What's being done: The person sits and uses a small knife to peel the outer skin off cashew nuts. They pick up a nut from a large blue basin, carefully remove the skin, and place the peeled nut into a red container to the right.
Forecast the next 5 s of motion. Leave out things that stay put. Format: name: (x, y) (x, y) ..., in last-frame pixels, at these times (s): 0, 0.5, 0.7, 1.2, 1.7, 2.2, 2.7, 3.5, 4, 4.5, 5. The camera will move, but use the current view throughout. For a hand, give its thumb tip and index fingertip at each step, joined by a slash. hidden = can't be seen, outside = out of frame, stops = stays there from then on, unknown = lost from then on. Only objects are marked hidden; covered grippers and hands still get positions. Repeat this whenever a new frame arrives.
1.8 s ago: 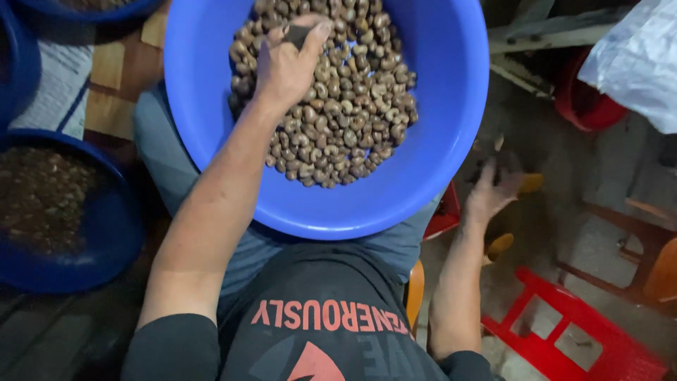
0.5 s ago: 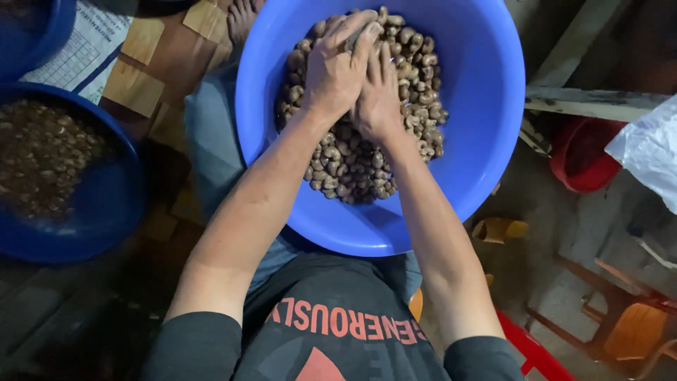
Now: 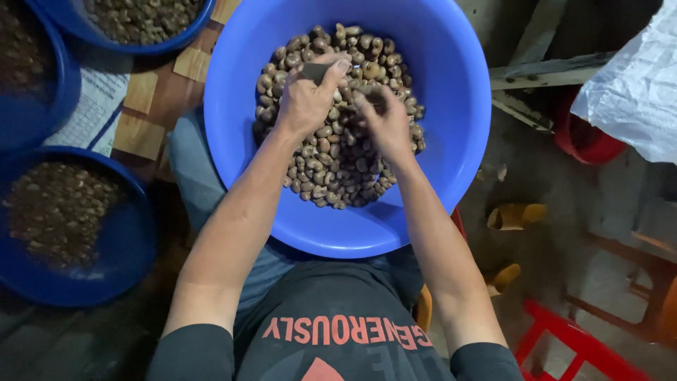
small dark knife: (315, 72) (329, 83) (329, 79) (327, 79) (330, 80) (329, 81) (331, 83) (327, 77) (322, 73) (334, 86) (330, 81)
handful of cashew nuts: (369, 98) (374, 89) (373, 87) (374, 86) (367, 93) (366, 92) (365, 96) (373, 86) (462, 105) hidden hidden
left hand: (342, 65)/(347, 55) (362, 82)/(371, 76) (364, 78)/(372, 74) (362, 76)/(370, 72) (367, 71)/(374, 67) (367, 69)/(374, 62) (371, 76)/(375, 68) (373, 71)/(376, 65) (357, 62)/(361, 61) (360, 83)/(363, 77) (355, 79)/(357, 71)
right hand: (358, 100)/(359, 93) (366, 88)/(380, 63) (364, 90)/(380, 61) (366, 92)/(379, 62) (367, 88)/(367, 69) (374, 86)/(367, 70) (368, 91)/(370, 74) (368, 91)/(381, 77) (448, 111)/(469, 101) (474, 212)/(487, 209) (516, 174)/(519, 171)

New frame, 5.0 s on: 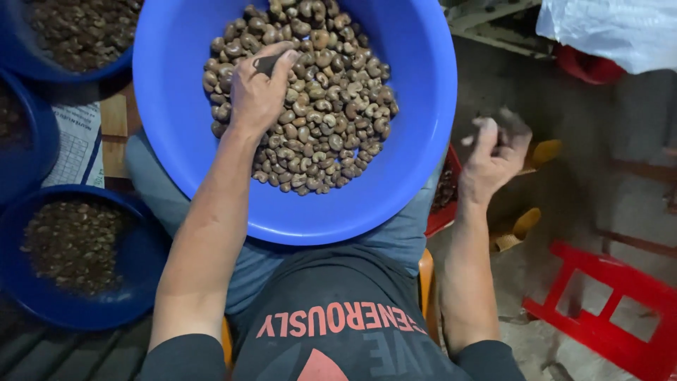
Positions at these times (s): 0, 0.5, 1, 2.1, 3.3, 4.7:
small dark knife: (267, 65) (273, 64) (253, 65) (247, 66) (246, 66) (250, 70)
right hand: (487, 121)/(491, 116) (323, 78)/(323, 65) (312, 58)/(313, 41) (299, 65)/(310, 54) (303, 66)/(311, 46) (308, 62)/(308, 49)

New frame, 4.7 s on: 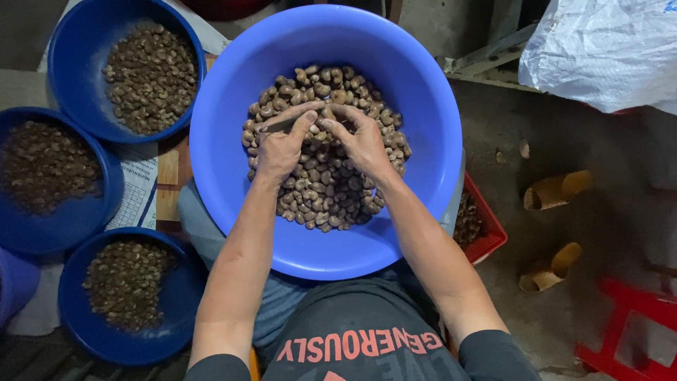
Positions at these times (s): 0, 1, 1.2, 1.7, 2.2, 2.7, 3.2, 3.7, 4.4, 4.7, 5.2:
small dark knife: (280, 126) (278, 119) (283, 119) (295, 123) (298, 116) (300, 118) (284, 121) (279, 119) (280, 120) stops
handful of cashew nuts: (326, 116) (341, 109) (440, 121) hidden hidden hidden hidden hidden hidden hidden hidden
handful of cashew nuts: hidden hidden hidden hidden hidden (329, 131) (327, 116) (324, 113) (327, 111) (331, 109) (328, 115)
left hand: (313, 108)/(320, 99) (306, 107)/(316, 108) (303, 110)/(305, 103) (314, 114)/(317, 113) (312, 111)/(314, 104) (309, 111)/(307, 100) (317, 114)/(325, 105) (313, 109)/(322, 102) stops
right hand: (328, 115)/(328, 105) (339, 112)/(342, 92) (435, 115)/(439, 104) (489, 217)/(492, 215) (416, 145)/(414, 129) (333, 143)/(327, 133) (324, 116)/(324, 98) (320, 118)/(325, 100) (319, 118)/(327, 92) (322, 115)/(329, 90) (324, 120)/(330, 98)

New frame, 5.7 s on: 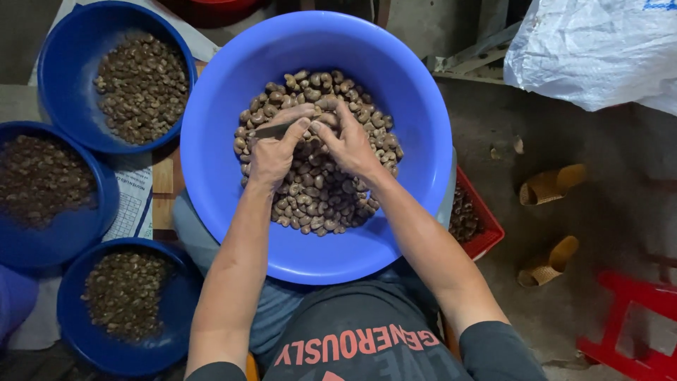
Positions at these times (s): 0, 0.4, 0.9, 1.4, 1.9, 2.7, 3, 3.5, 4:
small dark knife: (272, 131) (266, 130) (267, 132) (272, 126) (292, 125) (288, 128) (293, 128) (290, 134) (280, 134)
handful of cashew nuts: (320, 119) (315, 117) (318, 116) (388, 113) hidden hidden hidden hidden hidden
left hand: (306, 115)/(311, 108) (299, 113)/(308, 105) (302, 114)/(310, 106) (288, 112)/(292, 106) (302, 119)/(302, 111) (293, 118)/(298, 115) (298, 118)/(301, 113) (307, 125)/(312, 118) (304, 116)/(311, 106)
right hand: (313, 121)/(314, 105) (316, 119)/(315, 103) (321, 121)/(315, 105) (378, 110)/(383, 99) (469, 208)/(466, 220) (343, 146)/(334, 131) (339, 146)/(336, 134) (332, 139)/(335, 128) (319, 128)/(323, 110)

